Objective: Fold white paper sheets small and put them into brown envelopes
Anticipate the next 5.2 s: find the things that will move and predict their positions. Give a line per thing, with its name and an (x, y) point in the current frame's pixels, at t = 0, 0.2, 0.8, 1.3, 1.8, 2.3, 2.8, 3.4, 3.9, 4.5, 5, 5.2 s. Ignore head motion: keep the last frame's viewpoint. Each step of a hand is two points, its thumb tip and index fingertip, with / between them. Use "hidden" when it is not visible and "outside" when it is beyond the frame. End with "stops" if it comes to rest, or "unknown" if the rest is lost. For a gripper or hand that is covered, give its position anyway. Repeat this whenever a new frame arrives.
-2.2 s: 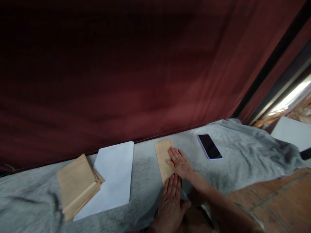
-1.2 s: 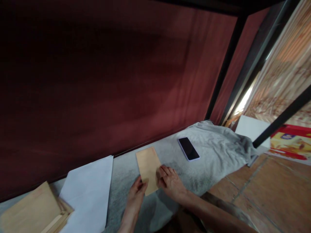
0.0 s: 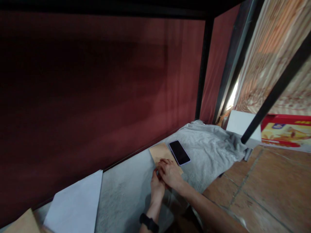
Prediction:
white paper sheet: (74, 211) (74, 211) (74, 211) (74, 211) outside (111, 212) (129, 200) (136, 196) stops
left hand: (165, 175)/(161, 166) (163, 176)/(162, 167) (164, 186)/(165, 178) (114, 203)/(107, 196) (87, 225)/(90, 223) (138, 205)/(140, 195) (134, 201)/(136, 192) (137, 202)/(132, 189) (137, 210)/(134, 192) (130, 214)/(119, 203) (138, 221)/(135, 200) (139, 221)/(136, 200)
right hand: (160, 167)/(157, 165) (161, 169)/(158, 163) (165, 170)/(162, 162) (162, 172)/(163, 161) (163, 172)/(162, 162) (147, 181)/(147, 177) (142, 187)/(144, 185) (148, 181)/(148, 168) (139, 205)/(136, 189) (146, 201)/(145, 182) (138, 220)/(133, 199) (139, 221)/(137, 198)

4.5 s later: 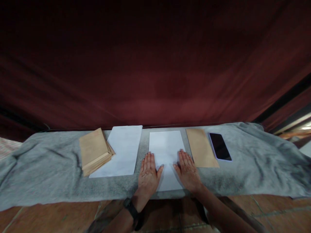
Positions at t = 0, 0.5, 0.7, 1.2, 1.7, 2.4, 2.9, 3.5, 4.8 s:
left hand: (160, 167)/(153, 155) (166, 175)/(169, 160) (166, 175)/(168, 160) (162, 172)/(157, 158) (162, 159)/(160, 148) (164, 143)/(164, 135) (157, 141)/(153, 134) (159, 144)/(155, 135) (171, 144)/(172, 138)
right hand: (175, 166)/(179, 152) (167, 175)/(168, 159) (167, 176)/(170, 160) (174, 173)/(179, 157) (174, 158)/(175, 148) (164, 141)/(164, 136) (170, 140)/(175, 134) (170, 143)/(173, 135) (172, 148)/(171, 139)

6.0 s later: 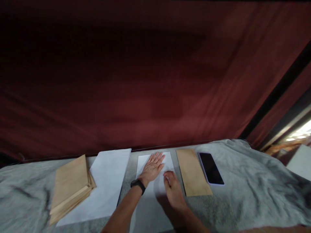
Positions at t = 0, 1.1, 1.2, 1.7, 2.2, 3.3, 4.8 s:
left hand: (163, 165)/(165, 156) outside/(178, 208) outside/(178, 213) (157, 203)/(154, 185) (153, 206)/(143, 187) (153, 203)/(150, 186) (147, 170)/(143, 162)
right hand: (166, 178)/(162, 177) (166, 185)/(162, 176) (165, 189)/(161, 178) (160, 203)/(154, 187) (164, 201)/(167, 182) (164, 203)/(166, 184) (161, 167)/(166, 158)

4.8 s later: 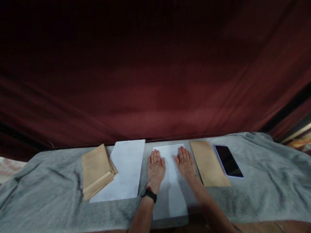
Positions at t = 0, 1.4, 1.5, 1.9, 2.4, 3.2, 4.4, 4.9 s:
left hand: (161, 160)/(157, 152) (156, 158)/(151, 150) (155, 159)/(150, 151) (170, 183)/(170, 169) (169, 196)/(168, 176) (164, 210)/(176, 198) (152, 177)/(148, 162) (151, 179)/(151, 164)
right hand: (175, 157)/(179, 148) (178, 155)/(184, 147) (178, 157)/(184, 148) (175, 182)/(174, 168) (185, 180)/(183, 167) (194, 176)/(184, 170) (191, 175)/(189, 164) (190, 177)/(186, 169)

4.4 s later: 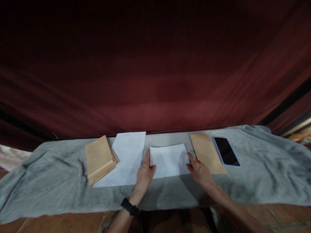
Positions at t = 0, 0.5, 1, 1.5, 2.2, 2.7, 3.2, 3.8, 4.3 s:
left hand: (152, 166)/(148, 152) (151, 167)/(151, 154) (168, 172)/(171, 161) (170, 177)/(172, 163) (164, 171)/(158, 158) (158, 169)/(153, 157) (167, 163)/(166, 152) (165, 159)/(165, 149) (160, 158)/(157, 148)
right hand: (189, 165)/(188, 155) (188, 166)/(185, 159) (189, 167)/(185, 161) (167, 172)/(166, 160) (171, 170)/(174, 158) (179, 169)/(183, 156) (180, 163)/(182, 155) (167, 158)/(167, 150) (173, 158)/(177, 148)

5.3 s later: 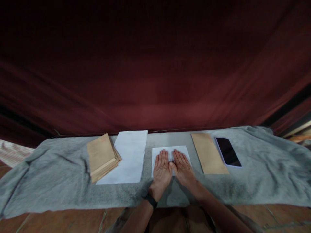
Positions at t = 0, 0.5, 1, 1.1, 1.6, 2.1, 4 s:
left hand: (167, 164)/(167, 153) (162, 162)/(157, 152) (165, 166)/(162, 154) (168, 171)/(168, 158) (164, 170)/(159, 157) (169, 160)/(168, 150) (159, 157)/(157, 150)
right hand: (172, 164)/(172, 152) (177, 162)/(181, 151) (178, 167)/(181, 154) (174, 173)/(175, 159) (179, 172)/(183, 159) (175, 161)/(174, 150) (171, 168)/(172, 154)

